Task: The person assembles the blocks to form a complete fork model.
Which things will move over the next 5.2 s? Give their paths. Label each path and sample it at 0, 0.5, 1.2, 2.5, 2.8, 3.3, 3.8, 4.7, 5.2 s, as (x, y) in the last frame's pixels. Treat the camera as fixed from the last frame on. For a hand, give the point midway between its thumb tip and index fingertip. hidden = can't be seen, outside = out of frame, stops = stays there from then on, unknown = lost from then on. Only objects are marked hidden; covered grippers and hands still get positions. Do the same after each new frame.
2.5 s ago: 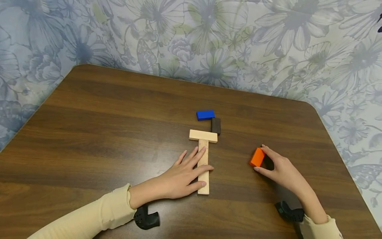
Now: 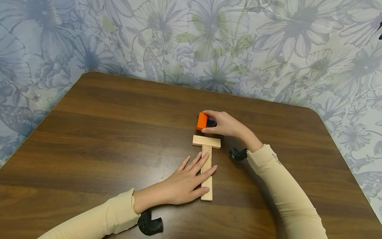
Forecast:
orange rectangular block: (202, 121) (201, 117) (206, 123) (205, 126) (207, 127) (209, 126) stops
right hand: (198, 121) (196, 118) (201, 123) (200, 123) (201, 123) (203, 123) (207, 123) unknown

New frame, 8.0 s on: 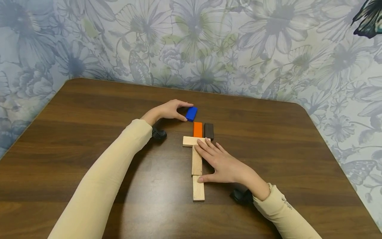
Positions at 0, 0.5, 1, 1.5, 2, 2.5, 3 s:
blue rectangular block: (192, 114) (188, 116) (185, 125) (184, 126) stops
left hand: (185, 113) (181, 115) (178, 123) (178, 125) (178, 127) unknown

